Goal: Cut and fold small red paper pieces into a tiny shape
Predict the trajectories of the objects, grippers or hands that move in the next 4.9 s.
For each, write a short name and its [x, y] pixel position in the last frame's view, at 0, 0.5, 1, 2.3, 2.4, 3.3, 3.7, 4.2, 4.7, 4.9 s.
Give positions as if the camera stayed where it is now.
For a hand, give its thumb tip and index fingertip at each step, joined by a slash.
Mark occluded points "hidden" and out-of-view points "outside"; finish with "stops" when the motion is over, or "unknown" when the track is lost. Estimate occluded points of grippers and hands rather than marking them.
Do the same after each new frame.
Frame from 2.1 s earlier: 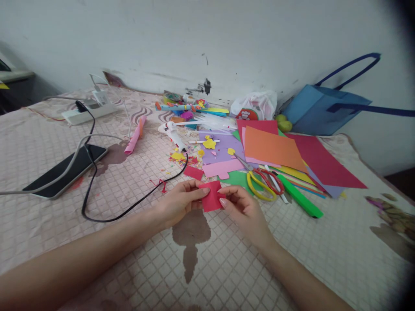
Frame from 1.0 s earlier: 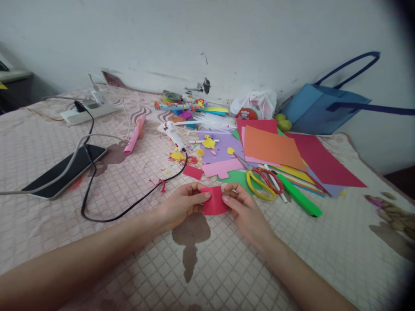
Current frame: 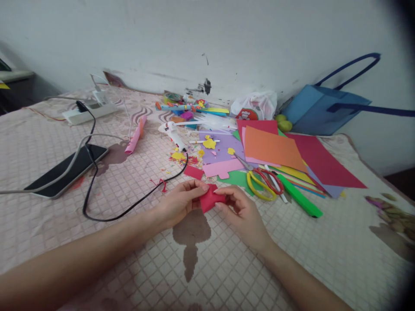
left hand: [210, 189]/[206, 190] [209, 188]/[205, 188] [209, 188]/[206, 191] [214, 194]/[212, 193] [213, 194]/[212, 194] [215, 197]/[213, 197] [216, 198]/[213, 196] [215, 196]/[213, 197] [215, 193]/[215, 195] [216, 196]/[215, 194]
right hand: [219, 204]/[216, 194] [219, 202]/[217, 193] [222, 203]/[213, 199] [222, 203]/[219, 202] [223, 202]/[218, 201] [219, 207]/[215, 207] [219, 208]/[211, 203] [218, 208]/[210, 202] [223, 200]/[220, 201] [223, 200]/[220, 201]

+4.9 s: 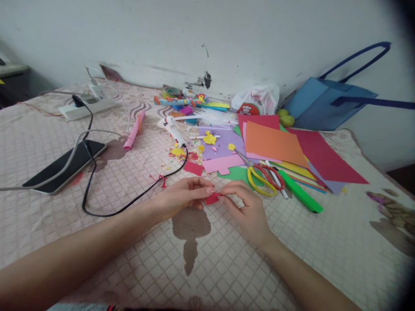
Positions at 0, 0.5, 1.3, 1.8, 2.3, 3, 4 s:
left hand: [216, 191]/[215, 189] [215, 198]/[215, 190] [215, 197]/[215, 191] [212, 195]/[214, 193] [210, 196]/[214, 199] [211, 198]/[214, 200] [217, 199]/[211, 205]
right hand: [223, 196]/[219, 196] [221, 198]/[218, 199] [218, 200]/[216, 196] [221, 197]/[218, 197] [220, 200]/[217, 201] [218, 198]/[217, 202] [220, 197]/[225, 204]

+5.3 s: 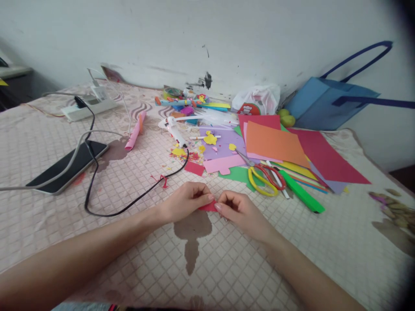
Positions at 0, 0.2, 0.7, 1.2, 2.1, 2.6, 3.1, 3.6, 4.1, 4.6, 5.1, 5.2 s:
small red paper square: [210, 206] [214, 202] [212, 208] [211, 200] [218, 194] stops
left hand: [216, 197]/[208, 207] [218, 197]/[211, 207] [217, 203]/[214, 208] [217, 194]/[212, 201] [220, 201]/[214, 203] [216, 193]/[213, 198] [216, 193]/[213, 195] [216, 194]/[214, 195] [216, 195]/[213, 197] [212, 200]/[219, 194] [216, 194]/[216, 191] [219, 195]/[216, 196]
right hand: [216, 205]/[223, 212] [219, 202]/[226, 209] [217, 205]/[225, 212] [217, 195]/[219, 202] [220, 193]/[222, 197] [219, 196]/[221, 198] [222, 196]/[219, 195] [225, 197]/[217, 197] [224, 197]/[219, 196] stops

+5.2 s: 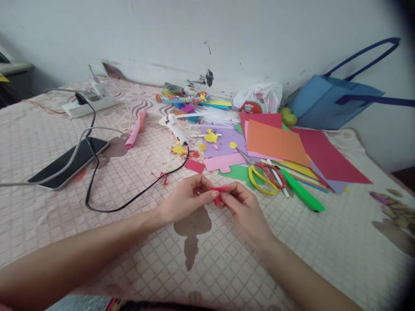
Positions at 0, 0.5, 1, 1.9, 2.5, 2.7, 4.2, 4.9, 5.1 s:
left hand: [219, 193]/[216, 193] [217, 190]/[214, 199] [220, 201]/[216, 202] [215, 190]/[216, 192] [215, 196]/[217, 197] [216, 196]/[216, 196] [218, 197]/[213, 187] stops
right hand: [221, 193]/[222, 193] [221, 193]/[223, 202] [223, 191]/[226, 200] [219, 197]/[223, 204] [221, 195]/[222, 201] stops

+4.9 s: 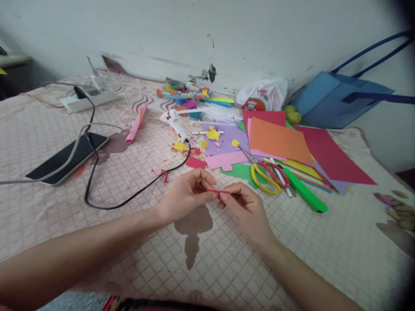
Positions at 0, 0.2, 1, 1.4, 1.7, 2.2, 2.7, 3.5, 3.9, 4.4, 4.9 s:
left hand: [219, 196]/[214, 186] [220, 194]/[215, 186] [219, 194]/[215, 185] [218, 196]/[214, 189] [221, 198]/[214, 196] [221, 195]/[215, 199] [219, 193]/[212, 195] [221, 190]/[217, 197] [221, 191]/[217, 198] [220, 190]/[216, 197] [223, 202]/[225, 194]
right hand: [222, 194]/[222, 197] [223, 194]/[223, 198] [223, 192]/[223, 202] [219, 194]/[219, 207] [221, 194]/[225, 205] [219, 196]/[222, 204] [230, 188]/[221, 197] [236, 183]/[220, 198] [237, 181]/[220, 198] [222, 193]/[224, 202] [225, 193]/[227, 197]

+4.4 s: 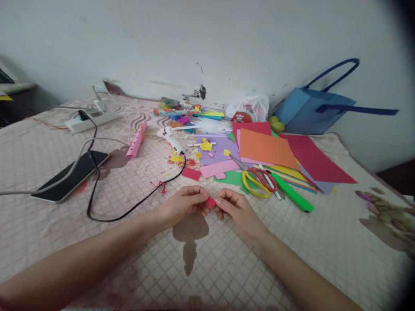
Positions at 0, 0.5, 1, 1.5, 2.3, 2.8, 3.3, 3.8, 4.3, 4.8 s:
small red paper square: [211, 202] [215, 200] [213, 198] [214, 196] [214, 195] [212, 199] [210, 199] [206, 190] [206, 182] [223, 187]
left hand: [212, 196]/[210, 202] [215, 206]/[217, 200] [213, 199]/[211, 201] [213, 197]/[210, 201] [213, 195]/[209, 201] [212, 195]/[209, 198] [210, 195]/[206, 199] [209, 189]/[203, 190] [207, 180]/[202, 183] [229, 190]/[221, 190]
right hand: [215, 199]/[218, 207] [218, 198]/[220, 202] [216, 196]/[216, 204] [223, 190]/[216, 202] [222, 191]/[217, 202] [220, 198]/[215, 195] [224, 191]/[224, 196] [252, 183]/[258, 178] [233, 183]/[238, 184] [226, 188]/[235, 183]

